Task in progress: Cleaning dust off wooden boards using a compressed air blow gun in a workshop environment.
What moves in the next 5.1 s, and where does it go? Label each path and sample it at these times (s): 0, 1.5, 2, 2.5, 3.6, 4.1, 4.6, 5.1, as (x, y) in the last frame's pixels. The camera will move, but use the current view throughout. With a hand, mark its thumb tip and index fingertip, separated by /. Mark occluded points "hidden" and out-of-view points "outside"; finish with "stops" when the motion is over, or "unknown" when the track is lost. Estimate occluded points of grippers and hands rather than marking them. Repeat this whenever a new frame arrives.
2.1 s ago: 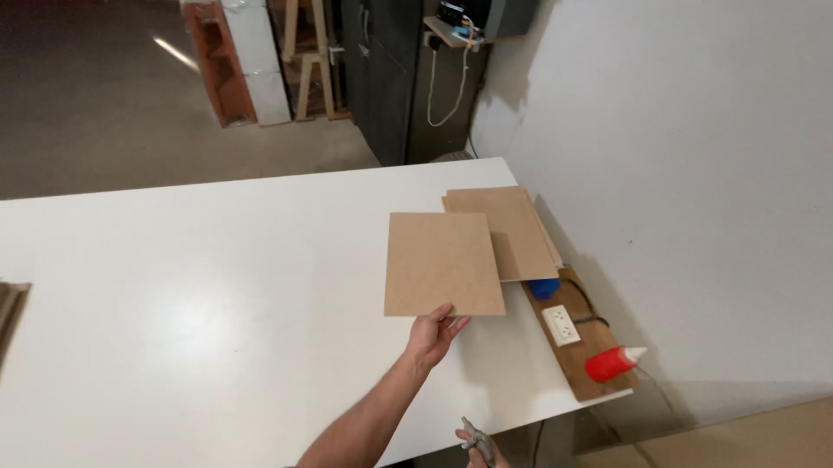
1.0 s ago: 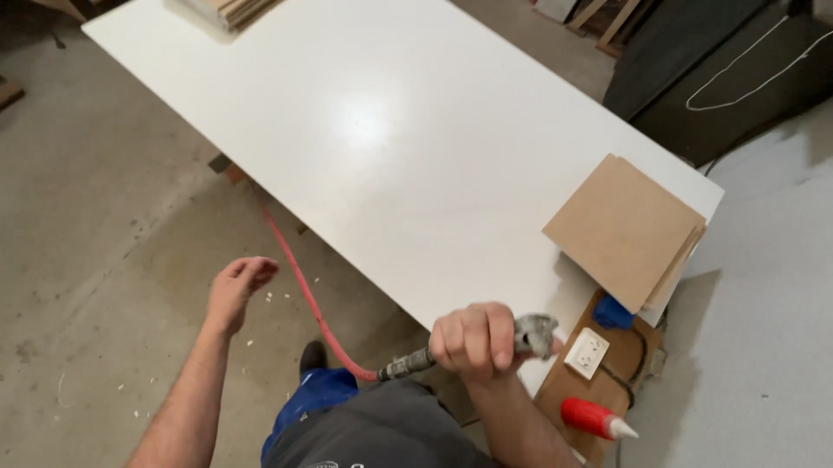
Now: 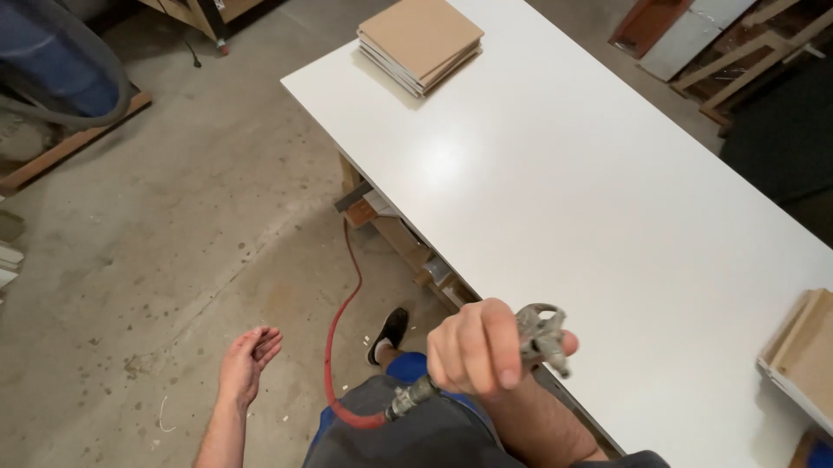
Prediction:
air blow gun with red hose: (539, 338) (406, 126) (409, 126) (404, 130) (403, 145) (406, 79) (418, 18) (388, 20)
square MDF board: (419, 32) (419, 32) (421, 46) (426, 55) (410, 64) (378, 15) outside outside
left hand: (256, 330)/(268, 330) (386, 72)/(385, 86) (415, 94)/(411, 100) (379, 72)/(374, 71) (361, 88)/(355, 88) (369, 28)/(379, 33) outside outside
right hand: (569, 344)/(509, 385) (397, 121)/(399, 128) (401, 118)/(405, 130) (397, 124)/(396, 134) (395, 140)/(397, 150) (398, 78)/(400, 82) (408, 12)/(412, 38) (378, 15)/(385, 41)

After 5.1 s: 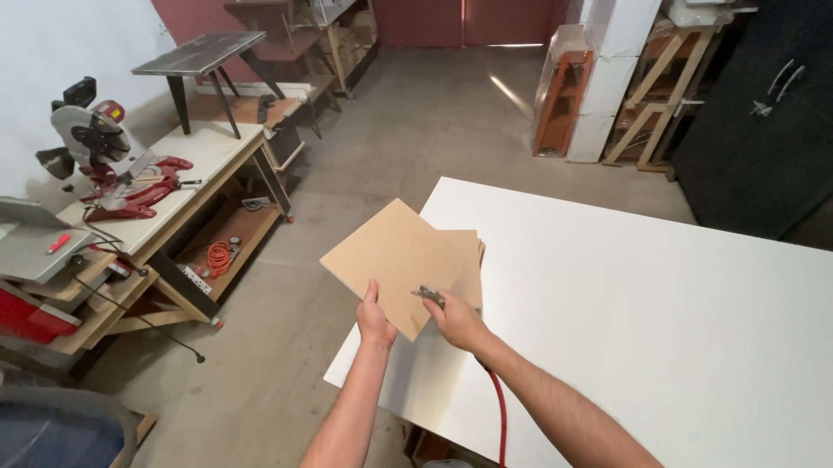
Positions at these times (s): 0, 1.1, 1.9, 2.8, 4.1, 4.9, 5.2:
air blow gun with red hose: (431, 296) (420, 277) (406, 295) (443, 332) (438, 255) (496, 310) (465, 321)
square MDF board: (396, 266) (415, 315) (427, 309) (397, 282) (406, 323) (409, 256) (371, 257)
left hand: (373, 278)/(379, 276) (393, 320)/(394, 316) (376, 311)/(400, 306) (353, 289)/(375, 286) (356, 325)/(382, 324) (379, 286)/(378, 271) (367, 276)/(381, 271)
right hand: (423, 300)/(433, 312) (413, 281)/(419, 285) (400, 303)/(407, 314) (433, 340)/(443, 349) (433, 258)/(439, 270) (487, 316)/(490, 326) (451, 328)/(456, 340)

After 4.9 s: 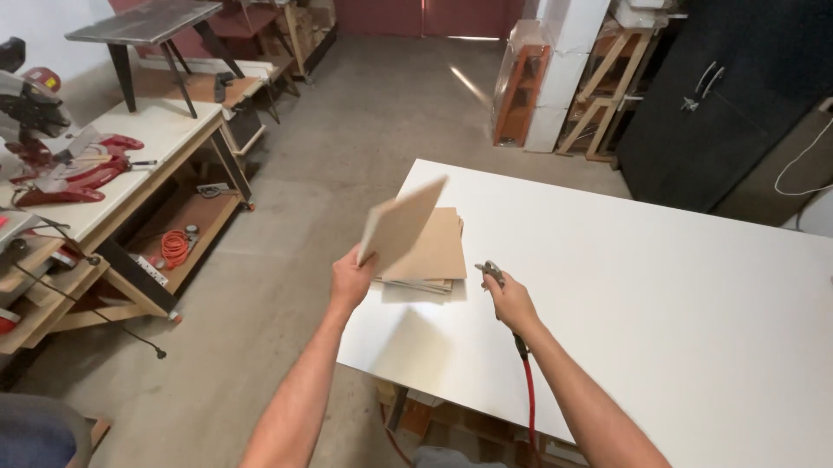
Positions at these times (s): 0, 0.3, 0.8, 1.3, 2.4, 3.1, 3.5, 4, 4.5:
air blow gun with red hose: (491, 272) (470, 279) (426, 280) (403, 252) (389, 207) (410, 221) (440, 235) (446, 256) (414, 241)
square MDF board: (401, 227) (370, 225) (381, 241) (382, 247) (387, 268) (376, 263) (367, 257) (366, 252) (383, 267)
left hand: (374, 256)/(372, 243) (369, 243)/(383, 237) (366, 252)/(375, 234) (374, 258)/(383, 236) (367, 284)/(377, 265) (360, 279)/(369, 261) (351, 272)/(361, 253) (349, 266)/(360, 248) (363, 281)/(376, 263)
right hand: (484, 277)/(485, 287) (458, 285)/(460, 298) (417, 283)/(429, 305) (400, 258)/(404, 273) (384, 213)/(397, 216) (409, 227)/(416, 237) (436, 240)/(442, 252) (444, 263)/(449, 274) (411, 247)/(418, 257)

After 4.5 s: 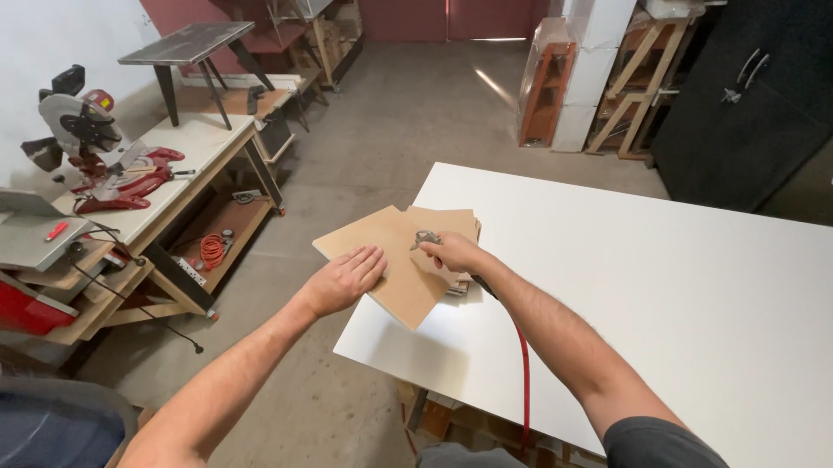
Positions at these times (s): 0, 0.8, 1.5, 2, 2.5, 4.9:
air blow gun with red hose: (427, 239) (398, 222) (446, 285) (475, 231) (566, 389) hidden
square MDF board: (393, 264) (404, 281) (394, 255) (416, 286) (448, 290) outside
left hand: (374, 277)/(387, 260) (380, 293)/(395, 278) (370, 268)/(380, 253) (384, 293)/(398, 284) (431, 314)/(435, 324) outside
right hand: (423, 246)/(431, 256) (394, 227)/(399, 239) (441, 291)/(444, 303) (468, 236)/(477, 245) (565, 395)/(570, 404) unknown

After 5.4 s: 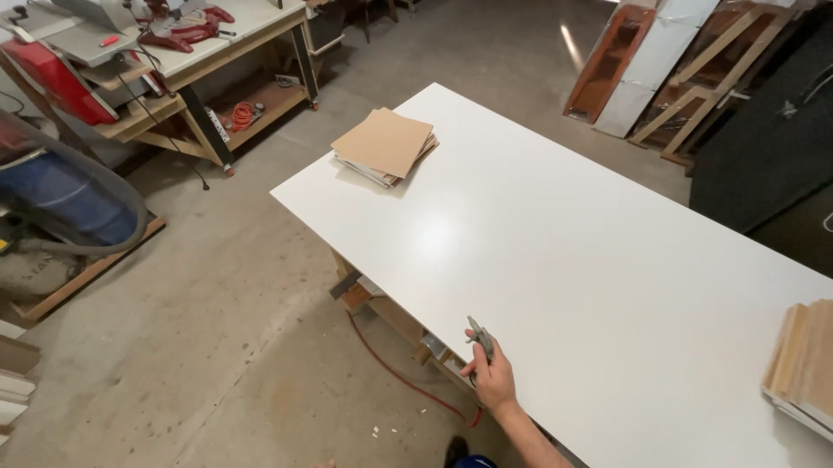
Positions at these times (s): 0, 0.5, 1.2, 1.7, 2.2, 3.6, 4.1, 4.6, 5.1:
air blow gun with red hose: (480, 338) (399, 214) (369, 174) (387, 169) (388, 203) (364, 144) (366, 128) (367, 109) (338, 116)
square MDF board: (383, 142) (383, 142) (379, 134) (378, 139) (374, 154) (355, 116) (350, 122) (349, 125) (345, 133)
left hand: (343, 436)/(343, 452) (292, 354)/(294, 367) (314, 231)/(311, 237) (361, 184)/(363, 195) (359, 182)/(359, 180) (347, 159)/(349, 146) (340, 163)/(344, 149) (337, 171)/(343, 155) (333, 172)/(340, 158)
right hand: (479, 346)/(470, 336) (403, 225)/(400, 225) (370, 176)/(375, 185) (379, 167)/(383, 180) (380, 203)/(385, 210) (362, 136)/(373, 149) (356, 128)/(365, 139) (354, 115)/(362, 125) (338, 111)/(344, 121)

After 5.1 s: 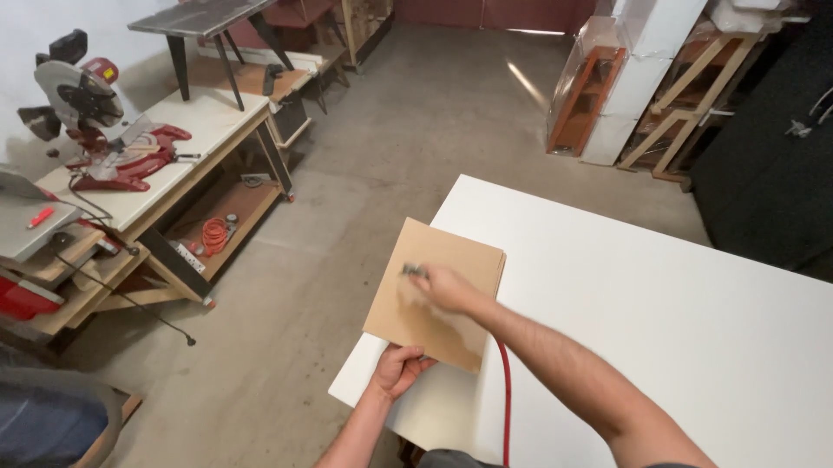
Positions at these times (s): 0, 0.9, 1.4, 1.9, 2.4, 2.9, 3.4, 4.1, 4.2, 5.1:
air blow gun with red hose: (414, 270) (471, 247) (498, 281) (429, 315) (521, 258) (468, 298) (439, 291) (399, 235) (390, 234) (430, 227)
square MDF board: (433, 294) (429, 289) (429, 290) (436, 272) (401, 254) (396, 214) (397, 248) (400, 269) (401, 272) (388, 269)
left hand: (424, 344)/(422, 318) (418, 349)/(417, 324) (414, 346)/(417, 323) (428, 329)/(420, 303) (376, 268)/(372, 266) (393, 246)/(405, 236) (393, 271)/(408, 253) (400, 289)/(413, 275) (401, 292)/(413, 279) (386, 292)/(400, 277)
right hand: (416, 266)/(420, 272) (460, 262)/(460, 264) (497, 283)/(500, 293) (427, 315)/(438, 321) (515, 262)/(510, 274) (465, 302)/(461, 309) (438, 287)/(445, 312) (396, 243)/(401, 254) (391, 242)/(398, 255) (425, 234)/(432, 246)

